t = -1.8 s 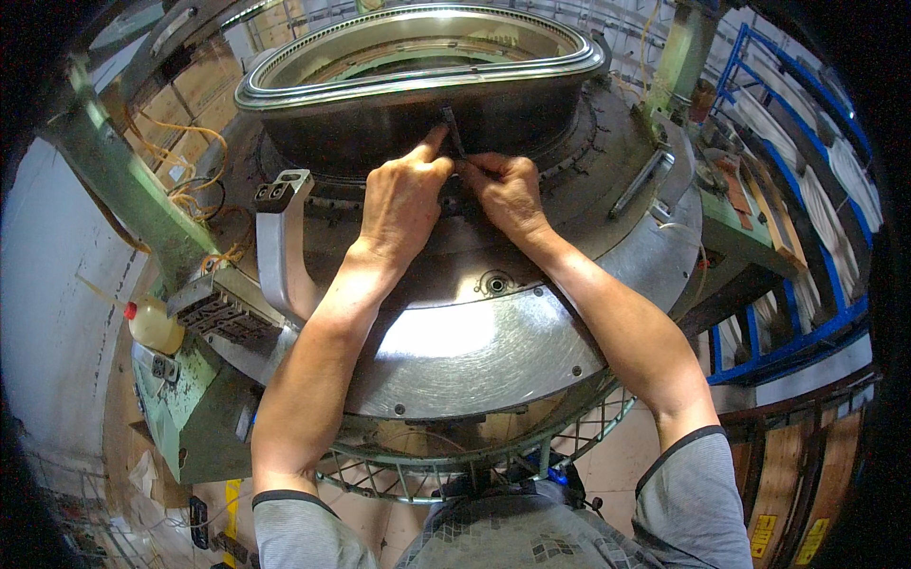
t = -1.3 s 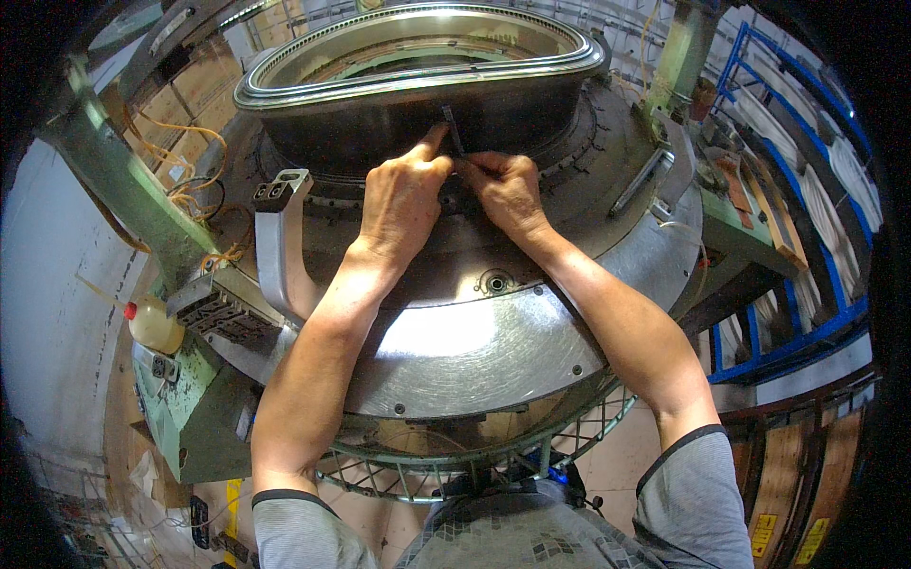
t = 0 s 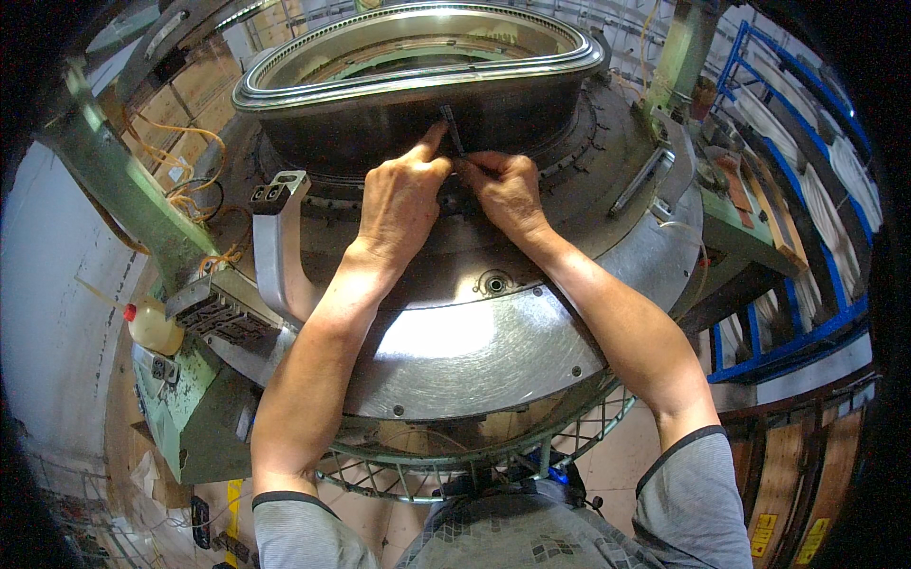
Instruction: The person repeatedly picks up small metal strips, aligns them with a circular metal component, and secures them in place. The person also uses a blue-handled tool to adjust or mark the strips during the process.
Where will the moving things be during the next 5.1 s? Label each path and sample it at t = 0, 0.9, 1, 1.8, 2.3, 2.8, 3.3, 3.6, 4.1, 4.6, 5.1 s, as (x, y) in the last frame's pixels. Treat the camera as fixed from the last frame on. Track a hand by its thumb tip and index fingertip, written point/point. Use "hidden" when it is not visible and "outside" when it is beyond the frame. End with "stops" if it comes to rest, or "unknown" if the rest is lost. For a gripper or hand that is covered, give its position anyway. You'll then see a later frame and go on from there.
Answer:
small bunch of thin metal strips: (453, 131) (453, 130) (453, 130) (454, 131) (454, 131) (454, 129) (454, 130) (449, 135) (450, 163) (450, 134) hidden
left hand: (418, 183)/(434, 173) (422, 179)/(436, 174) (422, 179)/(435, 173) (418, 185)/(438, 173) (420, 182)/(438, 173) (418, 184)/(437, 175) (424, 178)/(438, 174) (411, 174)/(441, 130) (420, 190)/(423, 194) (411, 161)/(418, 163) (412, 163)/(430, 146)
right hand: (459, 167)/(458, 161) (461, 165)/(460, 159) (461, 166)/(460, 160) (461, 165)/(462, 159) (463, 162)/(463, 159) (461, 162)/(462, 160) (465, 166)/(463, 161) (450, 164)/(455, 162) (475, 218)/(476, 223) (449, 153)/(456, 151) (450, 135)/(457, 146)

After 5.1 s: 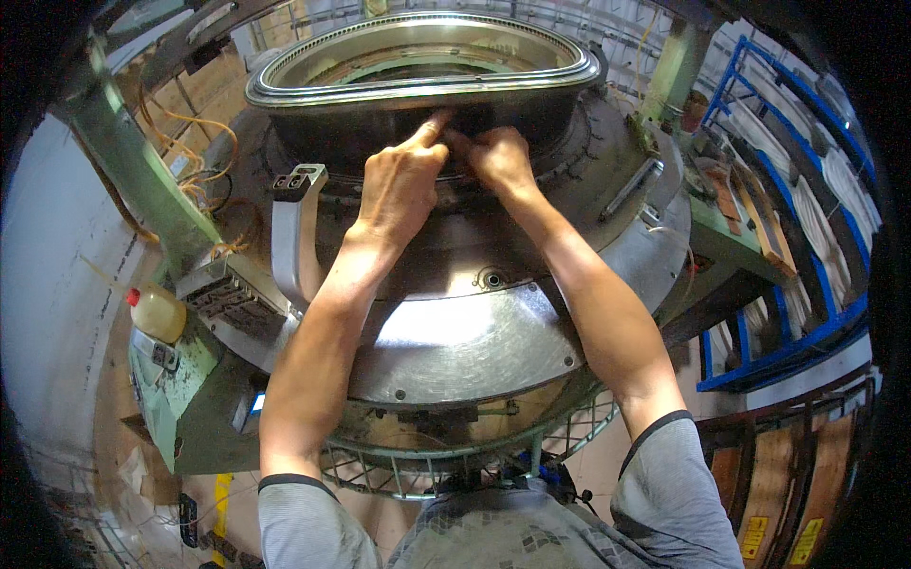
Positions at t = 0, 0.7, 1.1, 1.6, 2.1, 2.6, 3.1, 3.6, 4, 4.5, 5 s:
small bunch of thin metal strips: hidden hidden (434, 148) (450, 151) (472, 134) stops
thin metal pick tool: hidden (423, 135) hidden hidden hidden (464, 176) stops
left hand: (418, 165)/(435, 150) (418, 153)/(416, 140) (449, 162)/(442, 152) (457, 163)/(467, 159) (456, 160)/(458, 149) (436, 174)/(452, 166) (440, 180)/(458, 172) stops
right hand: (454, 141)/(459, 152) (468, 171)/(475, 162) (451, 188)/(451, 178) (462, 195)/(456, 194) (472, 165)/(466, 173) (475, 169)/(473, 168) stops

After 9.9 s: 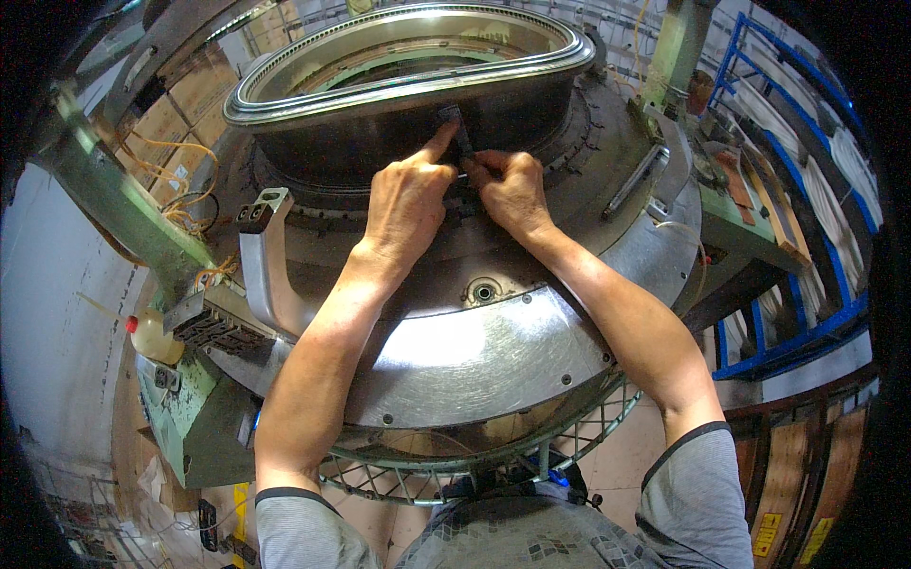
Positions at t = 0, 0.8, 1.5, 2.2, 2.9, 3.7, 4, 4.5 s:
small bunch of thin metal strips: (460, 131) (460, 131) (460, 131) (455, 138) (455, 149) (460, 147) (460, 130) hidden
left hand: (425, 188)/(441, 181) (427, 187)/(443, 180) (426, 186)/(442, 183) (408, 175)/(448, 129) (401, 185)/(428, 175) (406, 178)/(426, 168) (406, 169)/(429, 154) (405, 180)/(420, 172)
right hand: (469, 163)/(472, 158) (471, 163)/(474, 158) (472, 161)/(475, 157) (456, 166)/(463, 167) (462, 190)/(463, 196) (471, 188)/(472, 184) (450, 153)/(465, 151) (458, 128)/(490, 137)

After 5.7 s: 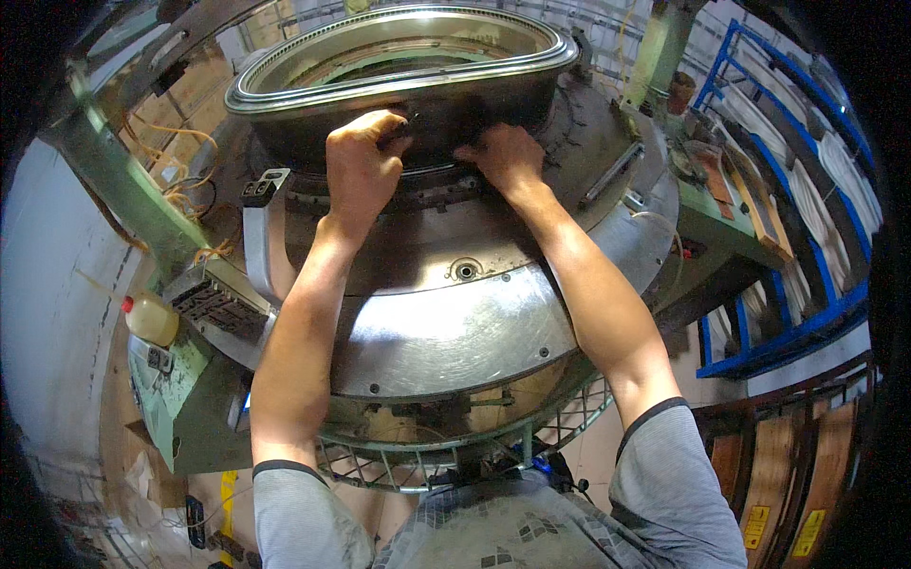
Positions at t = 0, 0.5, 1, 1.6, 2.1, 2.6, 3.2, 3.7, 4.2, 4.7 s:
small bunch of thin metal strips: hidden (409, 137) (452, 135) (454, 127) stops
thin metal pick tool: (408, 119) (427, 144) (443, 166) (455, 164) stops
left hand: (400, 139)/(404, 120) (427, 153)/(419, 145) (452, 171)/(449, 155) (454, 202)/(454, 164) stops
right hand: (459, 152)/(484, 153) (431, 180)/(427, 175) (465, 166)/(463, 166) (465, 159)/(463, 156) stops

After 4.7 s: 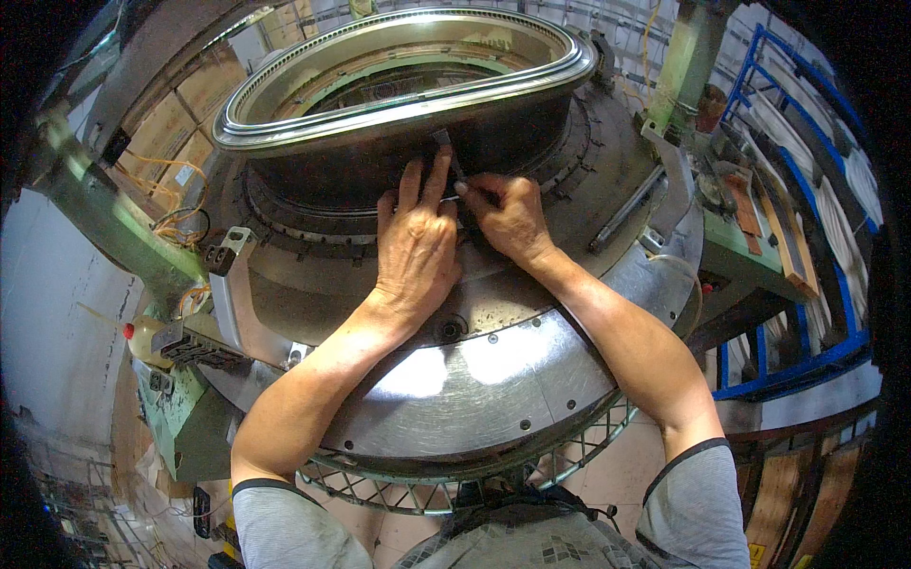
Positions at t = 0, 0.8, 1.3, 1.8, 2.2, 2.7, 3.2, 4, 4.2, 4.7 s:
small bunch of thin metal strips: (450, 154) (452, 155) (451, 174) (451, 164) hidden hidden hidden hidden hidden hidden
left hand: (445, 239)/(447, 204) (436, 234)/(439, 216) (421, 228)/(426, 211) (422, 211)/(434, 163) (422, 212)/(429, 186) (428, 203)/(425, 190) (426, 188)/(395, 194) (434, 211)/(443, 180) (412, 214)/(455, 178) (296, 245)/(318, 212)
right hand: (458, 189)/(463, 185) (458, 193)/(462, 185) (461, 221)/(461, 219) (463, 195)/(466, 187) (453, 173)/(458, 168) (451, 153)/(446, 157) (455, 149)/(470, 153) (466, 162)/(485, 164) (466, 175)/(486, 177) (674, 301)/(672, 296)

